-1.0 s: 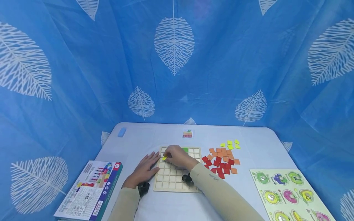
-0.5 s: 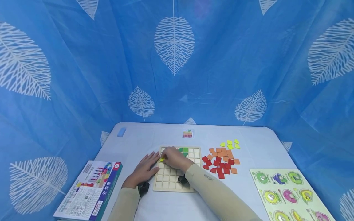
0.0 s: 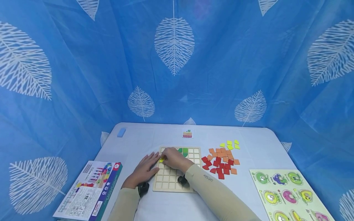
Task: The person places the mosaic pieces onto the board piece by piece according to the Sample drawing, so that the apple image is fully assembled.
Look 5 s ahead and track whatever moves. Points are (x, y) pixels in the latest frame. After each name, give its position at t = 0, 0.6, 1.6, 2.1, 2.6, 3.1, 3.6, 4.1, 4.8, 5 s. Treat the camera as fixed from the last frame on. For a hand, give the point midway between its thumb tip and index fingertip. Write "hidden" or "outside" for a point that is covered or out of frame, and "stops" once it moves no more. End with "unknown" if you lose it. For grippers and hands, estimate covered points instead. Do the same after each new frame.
yellow mosaic tile: (230, 143) (230, 143) (230, 143) (229, 143) (229, 144) (229, 144) (220, 144) (207, 145) (182, 155) (176, 158)
right hand: (162, 161) (165, 160) (210, 141) (226, 144) (229, 146) (229, 145) (221, 145) (208, 147) (183, 157) (177, 160)

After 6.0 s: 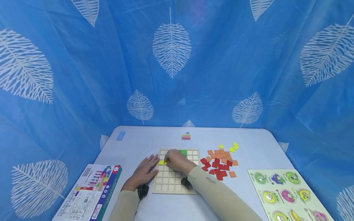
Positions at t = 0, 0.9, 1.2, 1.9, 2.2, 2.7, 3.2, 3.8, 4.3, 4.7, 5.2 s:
yellow mosaic tile: (235, 144) (235, 144) (235, 144) (235, 144) (235, 144) (235, 144) (235, 144) (231, 143) (228, 142) (226, 141) (210, 141)
right hand: (166, 164) (168, 160) (178, 155) (215, 145) (218, 149) (221, 150) (232, 145) (234, 144) (234, 145) (227, 143) (209, 143)

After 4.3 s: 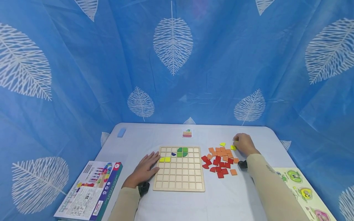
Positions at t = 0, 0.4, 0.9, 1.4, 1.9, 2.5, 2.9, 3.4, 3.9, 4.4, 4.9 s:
yellow mosaic tile: (230, 140) (227, 139) (212, 139) (193, 146) (178, 155) (172, 159) stops
right hand: (235, 143) (228, 141) (210, 141) (192, 146) (177, 156) (171, 161) (171, 161) (171, 161) (172, 162) (173, 162) (178, 156)

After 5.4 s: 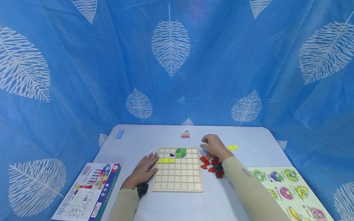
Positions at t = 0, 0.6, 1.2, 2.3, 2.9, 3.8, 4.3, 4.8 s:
yellow mosaic tile: (220, 144) (220, 144) (219, 144) (216, 143) (199, 146) (179, 159) stops
right hand: (202, 145) (221, 145) (221, 146) (218, 144) (200, 147) (180, 161) (178, 163) (178, 163)

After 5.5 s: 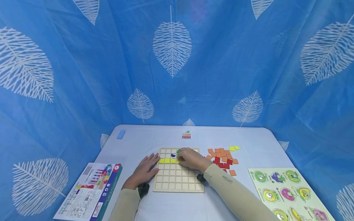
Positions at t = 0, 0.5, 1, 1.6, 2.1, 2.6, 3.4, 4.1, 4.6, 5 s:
yellow mosaic tile: (232, 149) (232, 149) (232, 148) (232, 148) (231, 148) (231, 148) (223, 145) (204, 149) (193, 154) (187, 159)
right hand: (179, 164) (189, 153) (218, 141) (231, 150) (233, 151) (232, 150) (222, 148) (204, 150) (192, 155) (188, 161)

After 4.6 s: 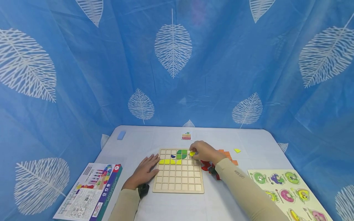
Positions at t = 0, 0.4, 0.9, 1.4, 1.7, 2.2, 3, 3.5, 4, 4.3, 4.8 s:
yellow mosaic tile: (192, 154) (186, 159) stops
right hand: (192, 155) (187, 161) (185, 162) (185, 163) (185, 162) (190, 155) (228, 147) (236, 151) stops

